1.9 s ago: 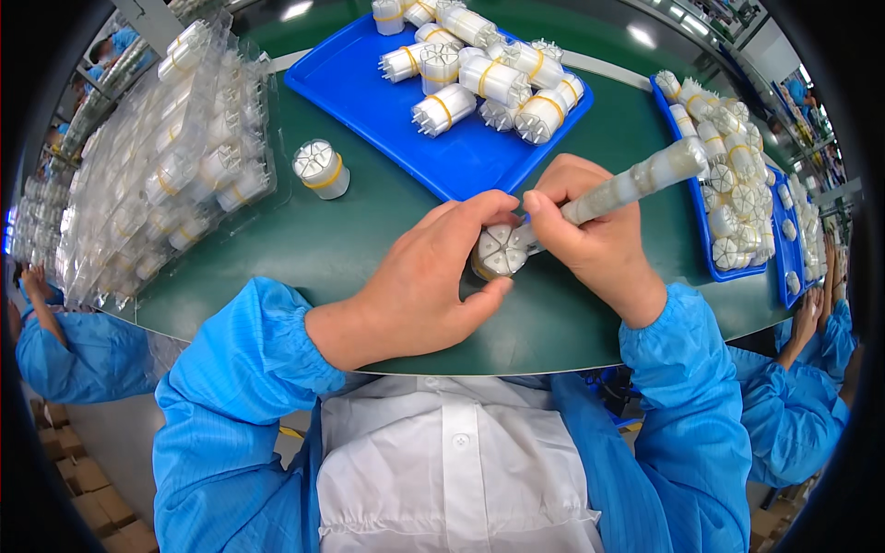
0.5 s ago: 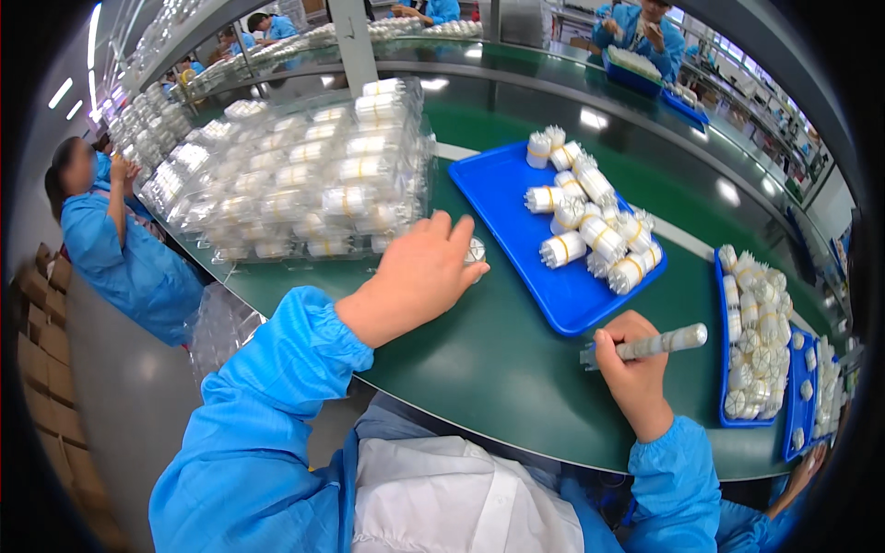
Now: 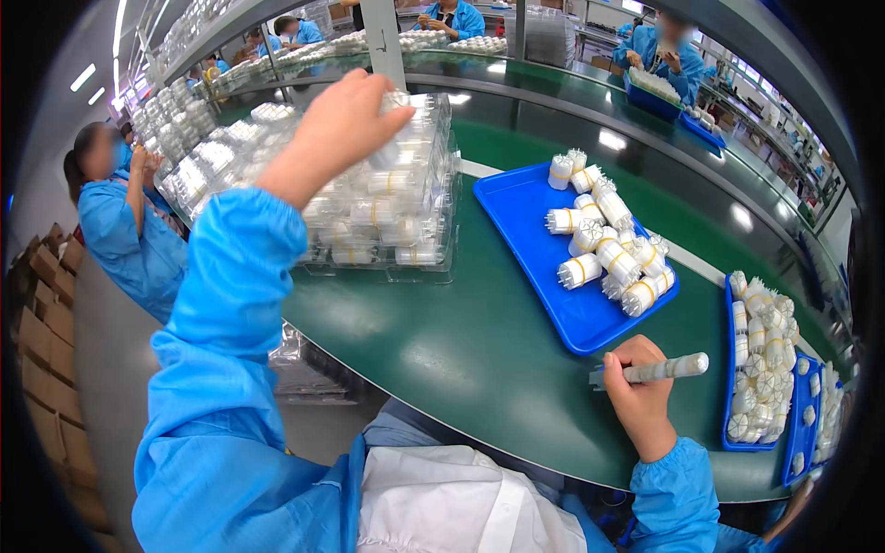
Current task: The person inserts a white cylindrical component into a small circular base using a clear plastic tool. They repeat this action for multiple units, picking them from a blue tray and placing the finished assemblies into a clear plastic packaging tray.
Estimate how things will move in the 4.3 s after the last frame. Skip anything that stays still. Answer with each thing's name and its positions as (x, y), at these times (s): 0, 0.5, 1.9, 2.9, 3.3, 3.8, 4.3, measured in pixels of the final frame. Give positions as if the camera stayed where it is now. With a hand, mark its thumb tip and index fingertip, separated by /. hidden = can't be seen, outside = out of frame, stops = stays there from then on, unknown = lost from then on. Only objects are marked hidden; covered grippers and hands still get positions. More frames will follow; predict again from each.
clear plastic pen-shaped tool: (650, 372) (652, 375) (664, 372) (670, 361) (673, 363) (677, 362) (683, 361)
white bundle with yellow band: (618, 261) (618, 261) (585, 375) (588, 372) (589, 370) (589, 373) (577, 370)
left hand: (413, 115)/(387, 93) (428, 87)/(415, 96) (583, 399)/(597, 355) (580, 391)/(610, 336) (581, 389)/(611, 340) (581, 394)/(609, 341) (571, 384)/(596, 329)
right hand: (605, 357)/(614, 370) (605, 359)/(614, 372) (605, 355)/(613, 366) (615, 348)/(621, 358) (622, 344)/(627, 359) stops

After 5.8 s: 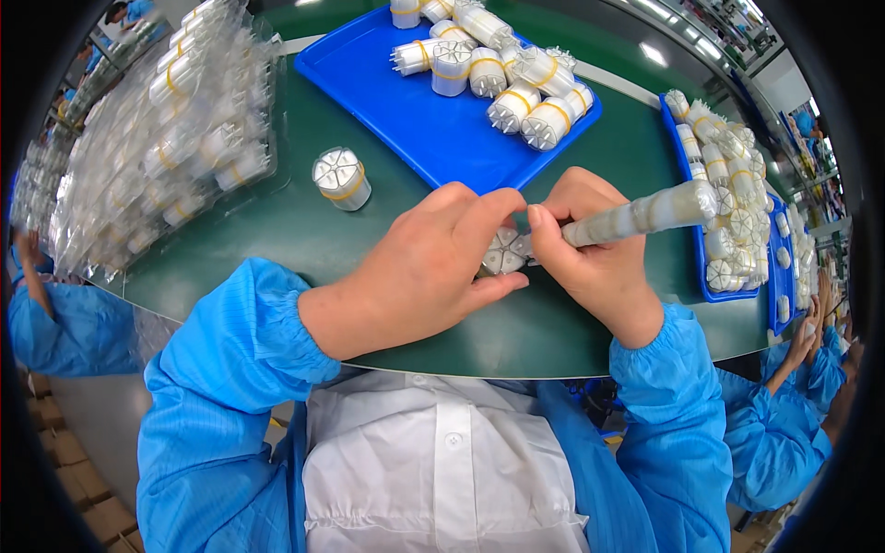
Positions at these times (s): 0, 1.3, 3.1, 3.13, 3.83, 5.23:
clear plastic pen-shaped tool: (619, 223) (627, 207) (598, 224) (595, 223) (585, 224) (622, 187)
white bundle with yellow band: (342, 180) (342, 180) (342, 180) (342, 180) (117, 52) hidden
white bundle with yellow band: (503, 252) (497, 249) (327, 219) (329, 220) (119, 78) hidden
white bundle with yellow band: (449, 68) (449, 68) (449, 68) (449, 68) (449, 68) (465, 128)
left hand: (505, 279)/(516, 203) (494, 272)/(510, 197) (353, 229)/(324, 144) (351, 219)/(321, 135) (118, 37)/(103, 36) (481, 166)/(478, 98)
right hand: (525, 213)/(538, 227) (533, 201)/(545, 216) (517, 215)/(537, 233) (516, 215)/(536, 233) (520, 220)/(540, 235) (542, 183)/(540, 197)

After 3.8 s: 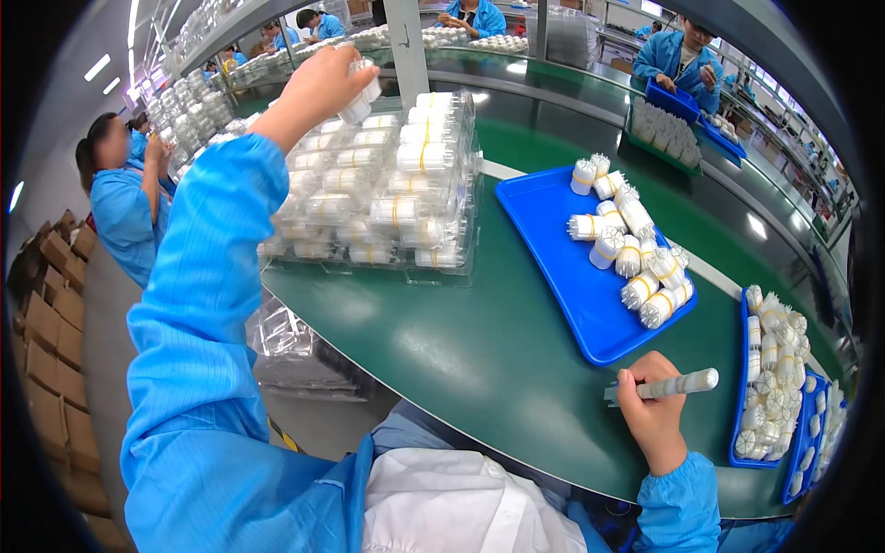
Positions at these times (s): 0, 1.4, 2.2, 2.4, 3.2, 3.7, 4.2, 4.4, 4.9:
clear plastic pen-shaped tool: (661, 387) (693, 365) (669, 381) (680, 382) (677, 382) (682, 380) (677, 386) (688, 382) (686, 384)
white bundle with yellow band: (607, 247) (611, 301) (588, 391) (590, 387) stops
left hand: (371, 71)/(352, 56) (612, 330)/(626, 283) (582, 411)/(610, 354) (582, 408)/(611, 354) (580, 410)/(615, 357) (578, 406)/(620, 354) (581, 402)/(621, 351) (581, 405)/(618, 351) (581, 412)/(614, 363)
right hand: (620, 375)/(629, 388) (645, 352)/(640, 361) (610, 368)/(616, 376) (624, 365)/(629, 375) (627, 365)/(631, 375) (629, 363)/(635, 374) (621, 366)/(627, 378) (634, 363)/(637, 376) (634, 363)/(637, 374)

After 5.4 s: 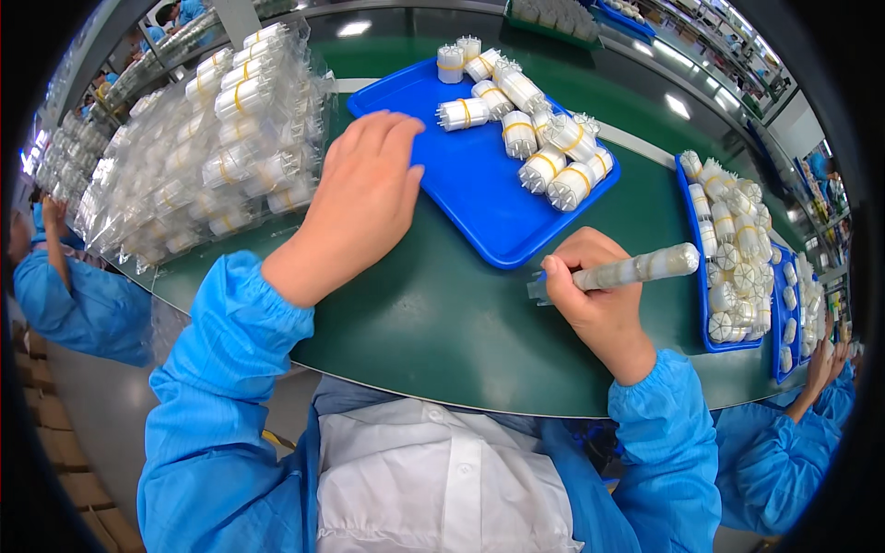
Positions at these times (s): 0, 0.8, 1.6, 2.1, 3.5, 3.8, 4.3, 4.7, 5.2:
clear plastic pen-shaped tool: (615, 274) (636, 267) (621, 288) (624, 275) (636, 275) (624, 281) (624, 282) (629, 276) (605, 277)
white bundle with yellow band: (458, 255) (377, 186) (377, 186) (377, 186) (377, 186) (377, 186) (377, 186) (377, 186) (391, 171)
white bundle with yellow band: (463, 113) (508, 305) (511, 307) (517, 304) (516, 302) (515, 305) (513, 303) (434, 289) hidden
left hand: (411, 168)/(421, 123) (503, 327)/(521, 282) (517, 338)/(515, 278) (513, 332)/(533, 271) (512, 327)/(534, 263) (509, 321)/(533, 256) (514, 323)/(533, 260) (436, 302)/(448, 247) (396, 197)/(379, 155)
right hand: (542, 264)/(554, 278) (559, 253)/(568, 268) (540, 276)/(552, 288) (548, 266)/(560, 282) (555, 262)/(566, 278) (540, 272)/(552, 284) (540, 268)/(549, 279) (559, 261)/(569, 277) (546, 267)/(558, 279)

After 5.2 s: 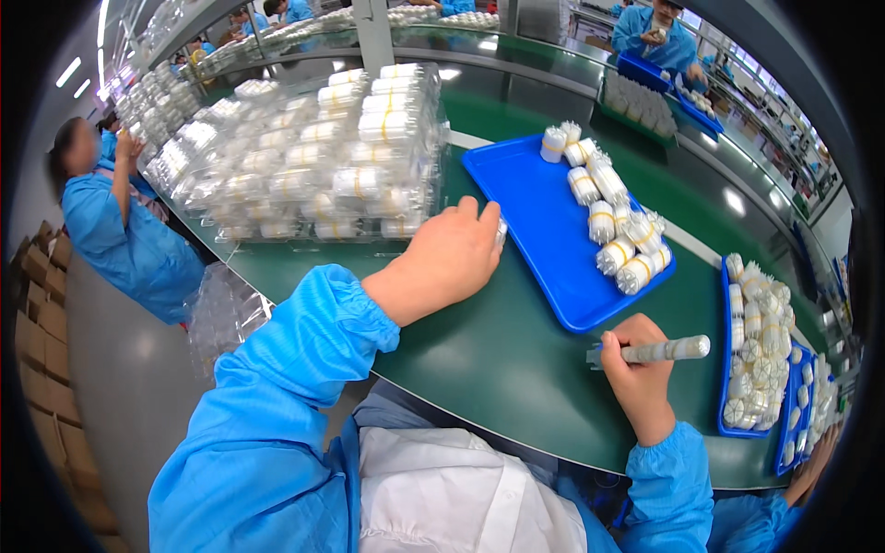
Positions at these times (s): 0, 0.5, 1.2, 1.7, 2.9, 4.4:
clear plastic pen-shaped tool: (649, 353) (641, 356) (633, 364) (631, 362) (625, 362) (625, 328)
white bundle with yellow band: (498, 231) (333, 75) (341, 103) (344, 90) hidden hidden
white bundle with yellow band: (642, 231) (642, 231) (642, 231) (642, 231) (642, 231) (550, 340)
left hand: (494, 253)/(488, 214) (336, 93)/(337, 51) (322, 98)/(333, 64) (352, 101)/(333, 80) (341, 87)/(344, 68) (543, 357)/(566, 321)
right hand: (604, 337)/(611, 349) (597, 341)/(605, 353) (591, 344)/(598, 355) (591, 344)/(598, 354) (585, 347)/(594, 355) (589, 338)/(597, 326)

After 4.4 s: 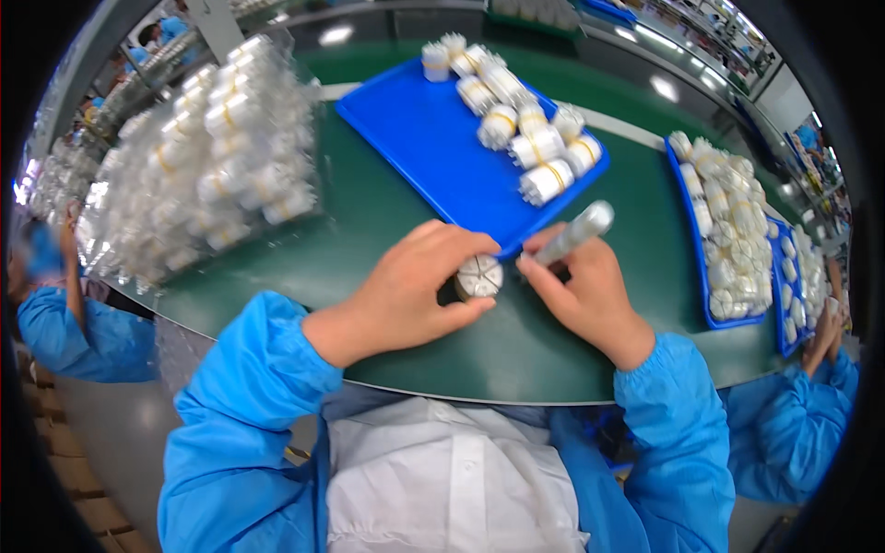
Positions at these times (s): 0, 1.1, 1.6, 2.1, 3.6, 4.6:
clear plastic pen-shaped tool: (567, 239) (616, 241) (597, 245) (591, 247) (636, 214) (642, 215)
white bundle with yellow band: (478, 278) (491, 286) (494, 282) (494, 281) (425, 227) (375, 208)
white bundle with yellow band: (536, 147) (536, 147) (536, 147) (536, 147) (536, 147) (515, 219)
left hand: (477, 299)/(490, 251) (498, 305)/(508, 246) (497, 302)/(505, 242) (495, 299)/(504, 235) (423, 248)/(425, 185) (527, 236)/(532, 175)
right hand: (526, 261)/(533, 245) (541, 257)/(544, 246) (534, 260)/(535, 248) (528, 260)/(528, 246) (576, 218)/(574, 205) (585, 217)/(586, 206)

